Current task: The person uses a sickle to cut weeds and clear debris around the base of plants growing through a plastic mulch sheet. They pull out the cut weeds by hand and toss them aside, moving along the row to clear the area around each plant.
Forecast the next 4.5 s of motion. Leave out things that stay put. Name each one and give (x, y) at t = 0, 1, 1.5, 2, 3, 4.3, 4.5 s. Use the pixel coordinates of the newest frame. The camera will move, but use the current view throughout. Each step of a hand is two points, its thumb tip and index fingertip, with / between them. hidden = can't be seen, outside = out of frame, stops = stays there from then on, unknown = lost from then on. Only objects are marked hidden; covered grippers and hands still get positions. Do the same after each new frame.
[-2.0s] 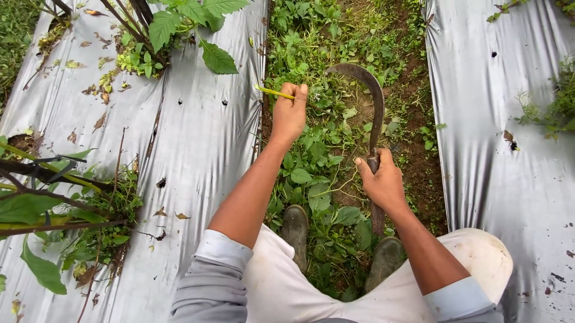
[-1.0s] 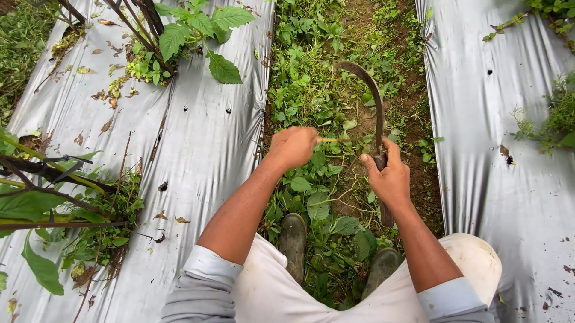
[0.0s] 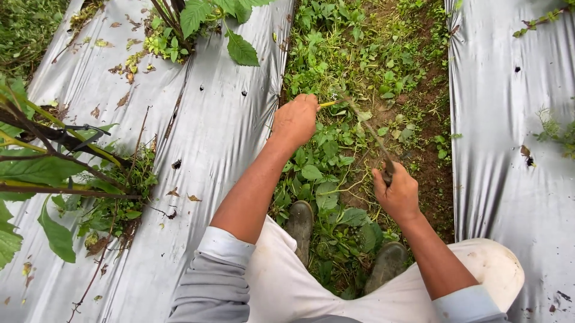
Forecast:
curved sickle with wooden handle: (376, 139) (339, 129) (287, 153) (278, 160) (262, 169) (110, 151) (108, 156)
bunch of broad-leaved weeds: (72, 188) (72, 188) (72, 188) (72, 188) (72, 188) (94, 170) (96, 169)
left hand: (314, 107)/(312, 112) (194, 179)/(199, 176) (67, 214)/(35, 212) (57, 193)/(35, 195) (97, 198)/(55, 197) (130, 205)/(79, 204) (135, 199)/(92, 199)
right hand: (375, 171)/(386, 166) (335, 163)/(341, 170) (297, 187)/(300, 180) (291, 193)/(294, 183) (278, 199)/(280, 189) (138, 176)/(160, 168) (135, 180)/(156, 171)

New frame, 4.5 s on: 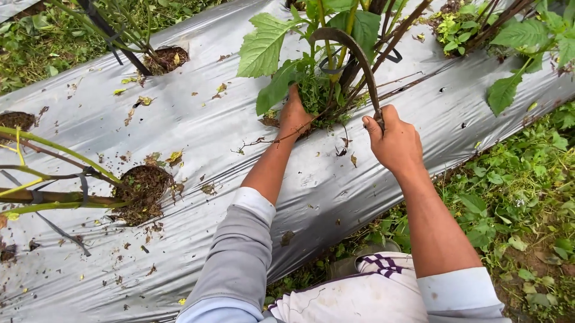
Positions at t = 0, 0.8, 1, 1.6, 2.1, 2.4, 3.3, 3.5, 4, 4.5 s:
curved sickle with wooden handle: (371, 83) (366, 88) (366, 87) (363, 94) (366, 93) (364, 95) (371, 106) stops
bunch of broad-leaved weeds: (304, 68) (302, 68) (300, 55) (294, 65) (301, 64) (290, 69) (256, 45) (226, 36) (345, 67) (343, 65)
left hand: (317, 117)/(296, 89) (309, 107)/(308, 94) (308, 78)/(302, 68) (297, 101)/(291, 94) (308, 99)/(304, 96) (304, 106)/(300, 100) (280, 46)/(286, 51) (262, 58)/(263, 56) (314, 91)/(319, 86) (318, 85)/(315, 85)
right hand: (365, 117)/(379, 125) (363, 124)/(377, 131) (361, 126)/(376, 133) (360, 129)/(376, 137) (360, 129)/(376, 136) (357, 132)/(372, 137) (363, 151)/(379, 150) (365, 150)/(380, 149) (371, 155)/(385, 151) (372, 152)/(385, 148)

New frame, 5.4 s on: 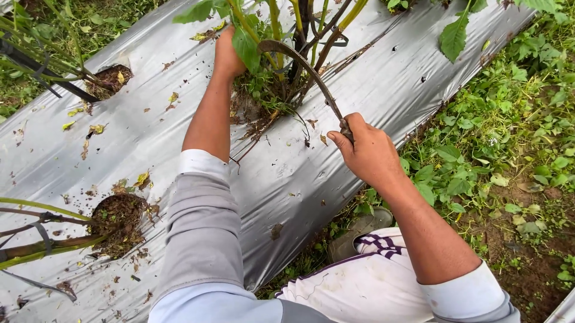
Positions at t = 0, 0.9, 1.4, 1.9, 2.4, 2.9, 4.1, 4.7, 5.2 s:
curved sickle with wooden handle: (326, 92) (326, 93) (347, 112) (410, 144) outside outside (533, 244) (532, 226) (512, 230)
bunch of broad-leaved weeds: (245, 43) (260, 53) (225, 85) (294, 160) (462, 184) (510, 182) (493, 170) (527, 148) (537, 157)
left hand: (236, 32)/(235, 27) (249, 69)/(249, 58) (229, 101)/(222, 103) (307, 202)/(300, 189) (426, 178)/(434, 168) (485, 157)/(488, 160) (473, 155)/(479, 151) (530, 163)/(523, 136) (522, 172)/(520, 165)
right hand: (330, 135)/(350, 131) (331, 136)/(345, 130) (355, 160)/(367, 150) (425, 192)/(442, 175) (542, 254)/(560, 251) (549, 271)/(561, 277) (505, 269)/(515, 277) (500, 255)/(508, 265) (494, 254)/(499, 263)

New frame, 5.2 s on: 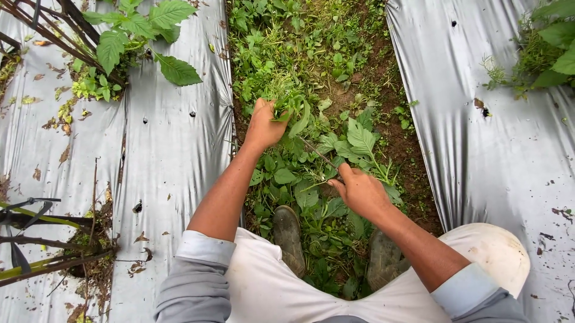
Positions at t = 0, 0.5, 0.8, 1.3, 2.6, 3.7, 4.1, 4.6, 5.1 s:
curved sickle with wooden handle: (323, 157) (322, 162) (324, 160) (331, 145) (338, 158) (339, 172) (359, 134) (348, 177) (307, 153)
bunch of broad-leaved weeds: (286, 100) (287, 127) (287, 112) (281, 113) (292, 122) (296, 123) (273, 99) (287, 158) hidden
left hand: (290, 117)/(286, 113) (296, 138)/(288, 113) (297, 132)/(284, 123) (269, 138)/(274, 122) (272, 122)/(282, 108) (278, 110)/(288, 106) (268, 113)/(265, 93) (271, 176)/(267, 157) (269, 170)/(261, 178)
right hand: (331, 184)/(342, 183) (336, 181)/(347, 176) (339, 179)/(351, 174) (343, 175)/(354, 169) (347, 185)/(355, 182) (339, 200)/(348, 199) (348, 164)/(359, 169) (338, 203)/(347, 199) (300, 183)/(302, 179)

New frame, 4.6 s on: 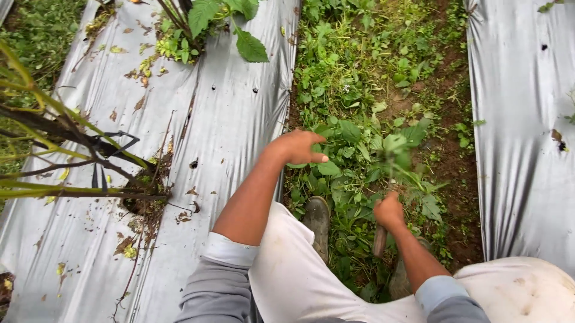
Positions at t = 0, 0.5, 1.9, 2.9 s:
curved sickle with wooden handle: (392, 179) (361, 144) (350, 207) (348, 195)
left hand: (327, 156)/(324, 139) (327, 151)/(317, 157) (304, 154)/(296, 152) (305, 145)/(301, 135)
right hand: (376, 202)/(386, 201) (347, 173)/(349, 170) (346, 219)/(351, 221) (342, 211)/(350, 209)

